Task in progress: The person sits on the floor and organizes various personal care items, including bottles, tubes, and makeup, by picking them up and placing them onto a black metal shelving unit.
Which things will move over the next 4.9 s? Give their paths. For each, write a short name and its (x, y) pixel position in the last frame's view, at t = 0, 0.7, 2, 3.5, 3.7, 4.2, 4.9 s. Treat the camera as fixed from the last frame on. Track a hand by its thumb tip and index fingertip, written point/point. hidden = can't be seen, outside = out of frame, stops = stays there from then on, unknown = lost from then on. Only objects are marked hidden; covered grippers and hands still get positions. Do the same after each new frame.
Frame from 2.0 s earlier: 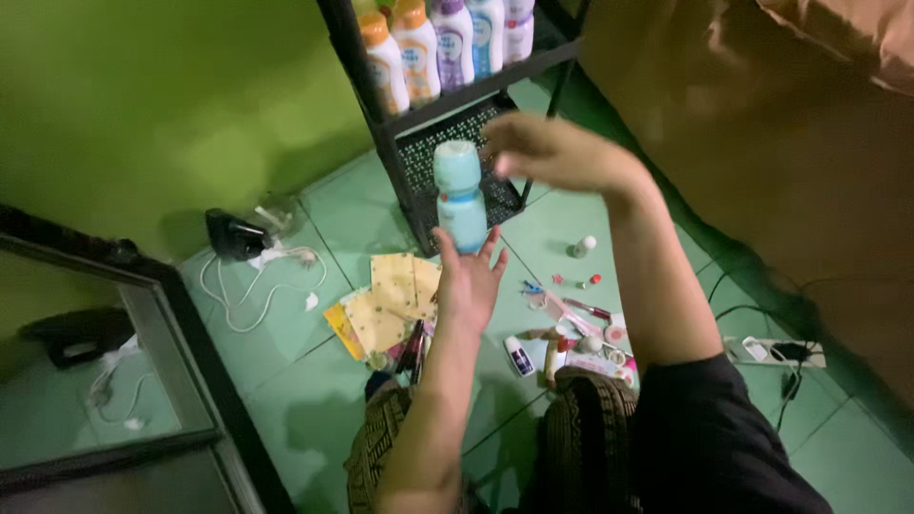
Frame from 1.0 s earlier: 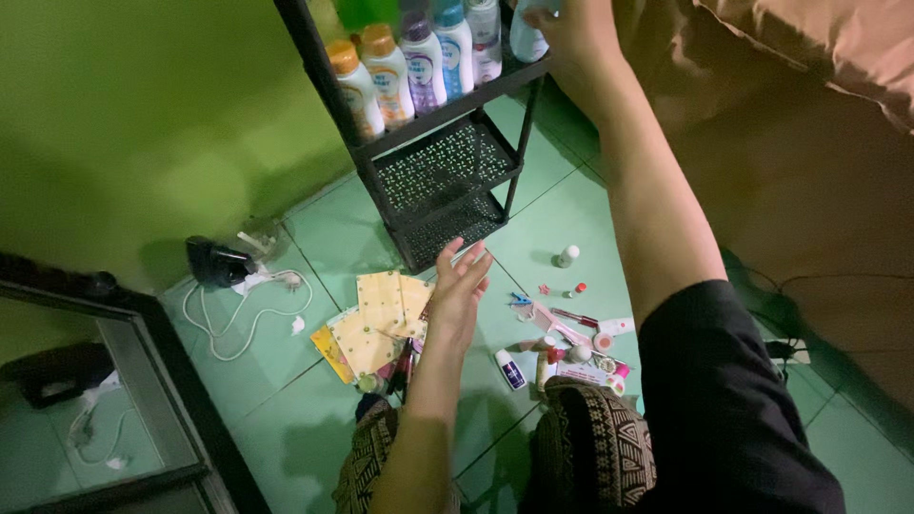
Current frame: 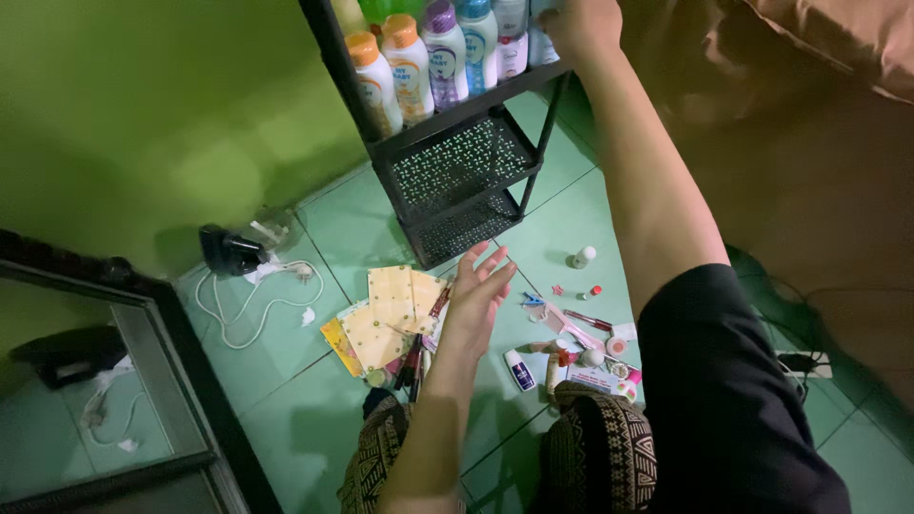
left hand: (509, 267)/(487, 243) (509, 268)/(486, 243) (470, 319)/(427, 264) (463, 336)/(444, 290) (443, 329)/(424, 289) (495, 358)/(477, 306) (452, 353)/(427, 314)
right hand: (543, 18)/(558, 7) (539, 29)/(556, 12) (527, 297)/(563, 248) (543, 327)/(560, 294) (608, 324)/(615, 303) (609, 364)/(608, 352) (633, 378)/(632, 364)

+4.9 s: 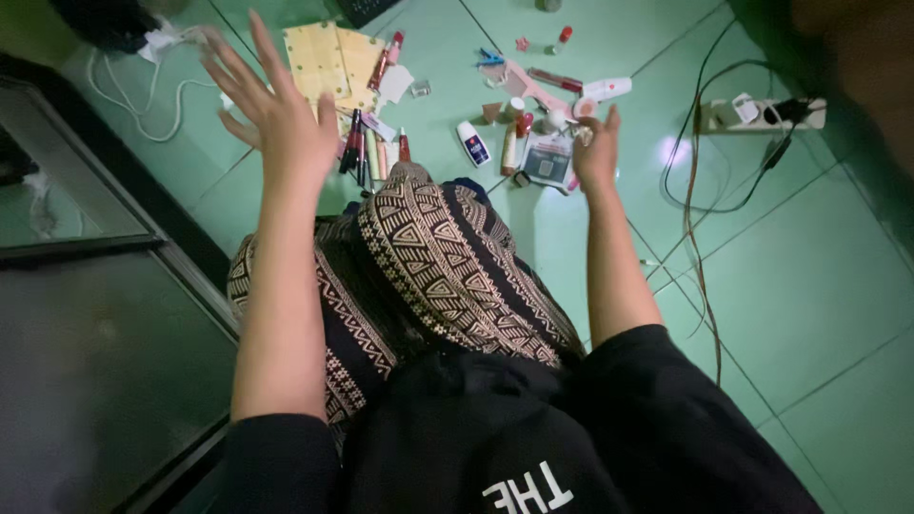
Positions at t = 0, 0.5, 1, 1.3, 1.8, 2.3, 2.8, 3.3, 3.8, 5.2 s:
white Soffell bottle with pink cap: (593, 150) (593, 150) (593, 150) (593, 150) (593, 150) (608, 130) (615, 63) outside outside outside
left hand: (323, 100)/(253, 30) (422, 81)/(374, 3) (457, 80)/outside (458, 86)/(419, 9) (457, 88)/(427, 10) (451, 94)/(420, 16) (452, 73)/outside (371, 14)/outside (346, 29)/outside (236, 67)/(186, 40)
right hand: (580, 140)/(582, 123) (603, 191)/(631, 160) (605, 177)/(639, 161) (561, 192)/(577, 182) (563, 165)/(583, 180) (593, 142)/(600, 150) (602, 77)/(624, 82) outside (345, 18)/outside outside

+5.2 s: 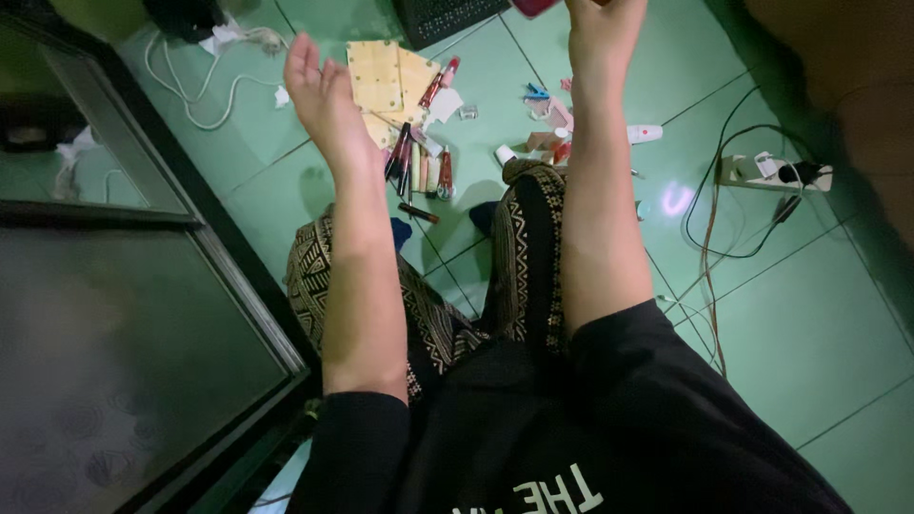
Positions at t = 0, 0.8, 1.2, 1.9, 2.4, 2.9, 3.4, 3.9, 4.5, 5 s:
white Soffell bottle with pink cap: (536, 4) (515, 7) (504, 8) (466, 22) (463, 16) (456, 25) (455, 29) (457, 35) (381, 19) (381, 12)
left hand: (340, 68)/(300, 36) (351, 74)/(312, 27) (405, 70)/(387, 16) (465, 65)/(453, 41) (467, 58)/(449, 40) (459, 61)/(437, 38) (454, 67)/(436, 43) (457, 72)/(437, 42) (410, 54)/(379, 34) (410, 53)/(371, 26)

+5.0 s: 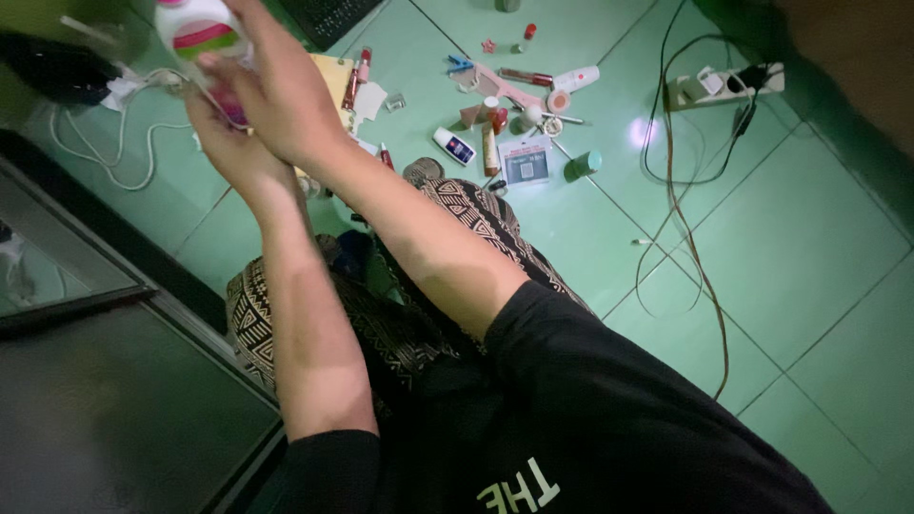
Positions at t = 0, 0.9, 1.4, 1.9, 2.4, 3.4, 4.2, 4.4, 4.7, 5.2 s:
white Soffell bottle with pink cap: (204, 46) (211, 60) (213, 63) (216, 64) (229, 70) hidden (548, 113) (543, 111) (534, 113) (534, 113)
slim white bottle with red logo: (576, 79) (576, 79) (576, 79) (576, 79) (576, 79) (576, 79) (576, 79) (576, 79) (564, 80) (577, 25)
left hand: (256, 79)/(209, 60) (249, 84)/(221, 70) (241, 82)/(220, 76) (244, 85)/(209, 66) (258, 88)/(223, 65) (324, 111)/(240, 62) (426, 107)/(383, 48) (427, 105)/(384, 48) (435, 110)/(394, 50) (450, 108)/(411, 54)
right hand: (214, 63)/(222, 0) (227, 72)/(229, 23) (214, 79)/(222, 23) (227, 72)/(228, 24) (217, 55)/(231, 31) unknown

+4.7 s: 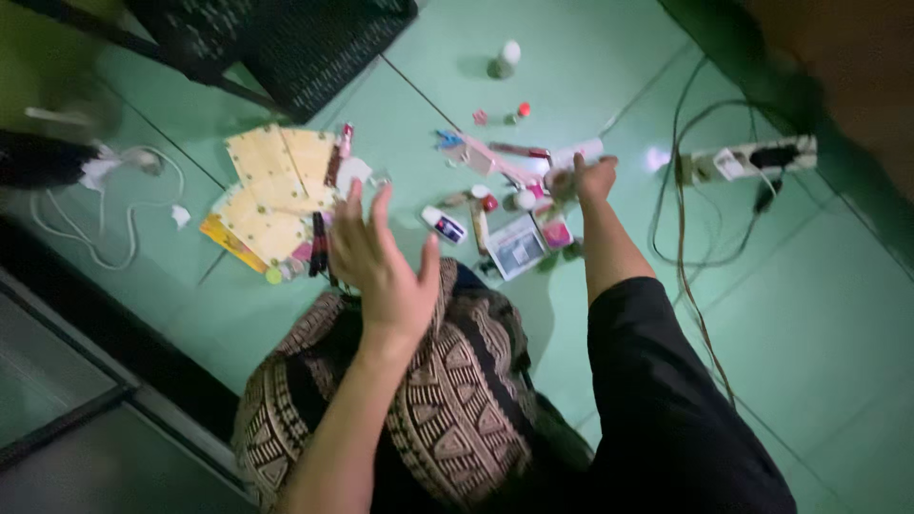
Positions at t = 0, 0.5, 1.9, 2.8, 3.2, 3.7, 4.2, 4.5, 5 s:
slim white bottle with red logo: (580, 154) (595, 104) (231, 282) hidden hidden hidden outside outside outside
Nivea roll-on deodorant with white cap: (506, 60) (506, 60) (375, 132) outside outside hidden hidden hidden outside
left hand: (431, 237)/(383, 187) (448, 238)/(402, 191) (364, 219)/(331, 176) (328, 297)/(272, 253) (320, 312)/(264, 256) (314, 312)/(257, 255) (316, 313)/(261, 259) (319, 314)/(259, 257) (322, 334)/(262, 279)
right hand: (574, 151)/(604, 154) (578, 109)/(591, 104) (296, 205)/(287, 161) outside outside outside outside outside outside

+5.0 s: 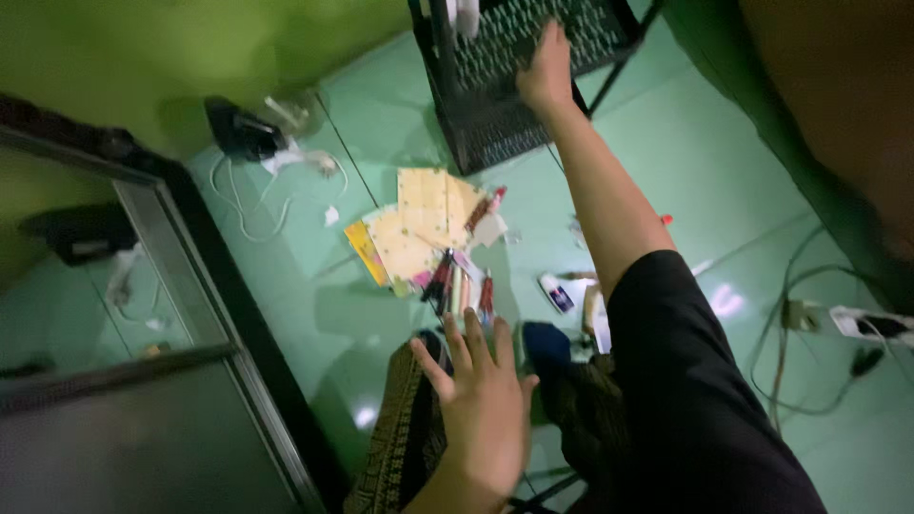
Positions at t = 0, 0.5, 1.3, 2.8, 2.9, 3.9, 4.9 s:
white round-capped roll-on bottle: hidden hidden (654, 295) (505, 177) (498, 131) (470, 77) (470, 77)
left hand: (530, 381)/(496, 317) (548, 363)/(513, 308) (538, 339)/(509, 277) (534, 306)/(467, 259) (529, 322)/(475, 268) (518, 331)/(483, 277) (511, 328)/(477, 276)
right hand: (531, 62)/(541, 18) (627, 220)/(636, 184) (670, 380)/(684, 368) (500, 199)/(512, 172) (491, 150)/(505, 123) (488, 66)/(489, 41) (498, 59)/(506, 18)

